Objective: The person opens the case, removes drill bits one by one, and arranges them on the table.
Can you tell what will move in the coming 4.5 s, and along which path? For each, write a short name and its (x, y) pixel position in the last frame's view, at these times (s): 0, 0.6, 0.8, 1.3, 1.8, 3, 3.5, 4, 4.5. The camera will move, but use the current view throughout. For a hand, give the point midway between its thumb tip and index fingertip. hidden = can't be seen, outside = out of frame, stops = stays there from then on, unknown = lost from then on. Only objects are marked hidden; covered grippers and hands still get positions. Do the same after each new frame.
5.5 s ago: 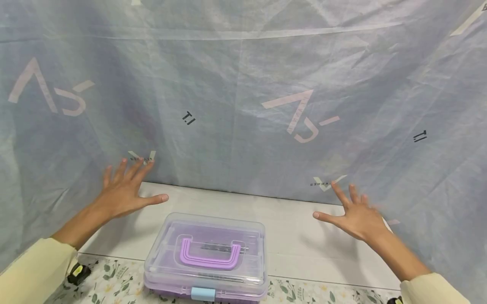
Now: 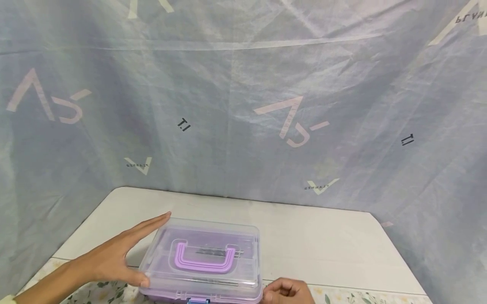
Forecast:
purple plastic case with clear lid: (202, 263) (203, 262) (202, 262) (202, 262) (203, 261) (201, 256) (203, 251) stops
left hand: (161, 245) (155, 250) (156, 251) (155, 251) (154, 253) (161, 213) (158, 205) unknown

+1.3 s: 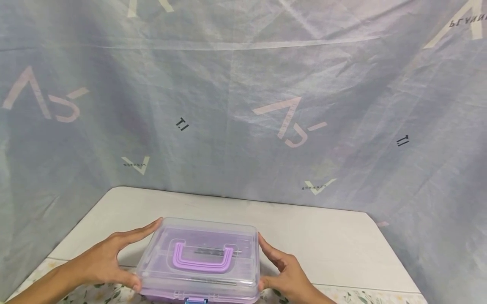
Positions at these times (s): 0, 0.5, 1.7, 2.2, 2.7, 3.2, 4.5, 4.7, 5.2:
purple plastic case with clear lid: (200, 262) (201, 261) (199, 256) (200, 251) (200, 251) (201, 248) (203, 242) stops
left hand: (153, 250) (151, 253) (159, 213) (155, 205) unknown
right hand: (258, 259) (257, 257) (258, 230) (264, 222) (263, 216) (261, 225) (254, 206) (255, 206) (255, 212)

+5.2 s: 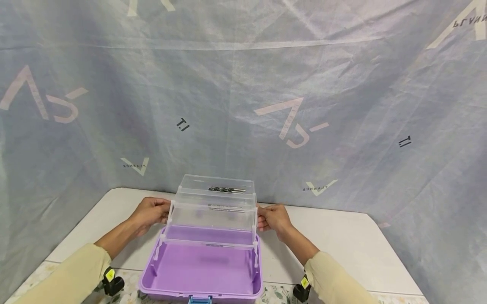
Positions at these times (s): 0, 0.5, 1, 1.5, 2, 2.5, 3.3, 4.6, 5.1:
left hand: (175, 208) (175, 208) (174, 207) (173, 209) (165, 229) (160, 242) stops
right hand: (256, 212) (257, 214) (257, 215) (256, 214) (257, 214) (261, 196) (251, 184) (240, 185) (240, 188)

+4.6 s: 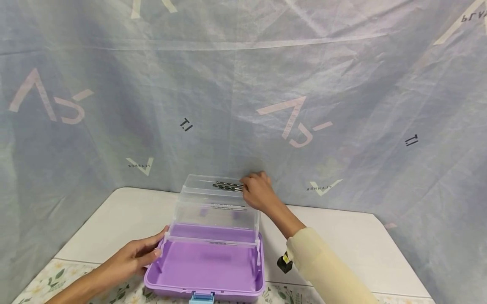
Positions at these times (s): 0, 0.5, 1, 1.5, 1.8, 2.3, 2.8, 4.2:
black and silver twist drill bit: (230, 187) (230, 187) (229, 188) (231, 186) (233, 183) (244, 185) (267, 187) (300, 213)
right hand: (243, 184) (243, 188) (243, 189) (245, 186) (246, 184) (259, 185) (280, 189) (313, 214)

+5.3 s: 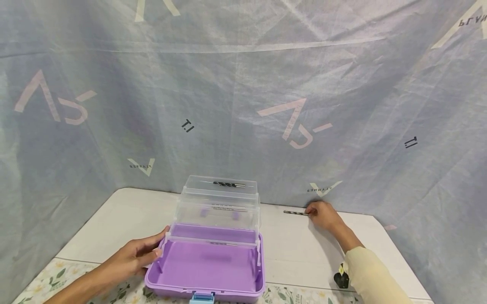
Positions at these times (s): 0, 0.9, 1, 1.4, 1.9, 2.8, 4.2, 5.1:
right hand: (309, 215) (282, 205) (276, 201) (264, 189) (249, 184) (245, 189) (240, 191) (239, 188)

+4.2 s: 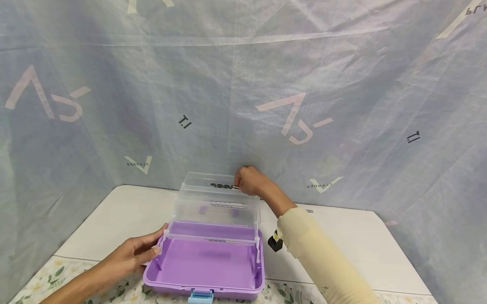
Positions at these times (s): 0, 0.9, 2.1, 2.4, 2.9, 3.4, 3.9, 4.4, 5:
black and silver twist drill bit: (227, 186) (227, 186) (230, 183) (233, 181) (249, 179) (266, 182) (281, 192) (293, 209) (300, 217)
right hand: (240, 188) (238, 186) (240, 183) (246, 181) (262, 181) (278, 183) (292, 194) (304, 210) (310, 218)

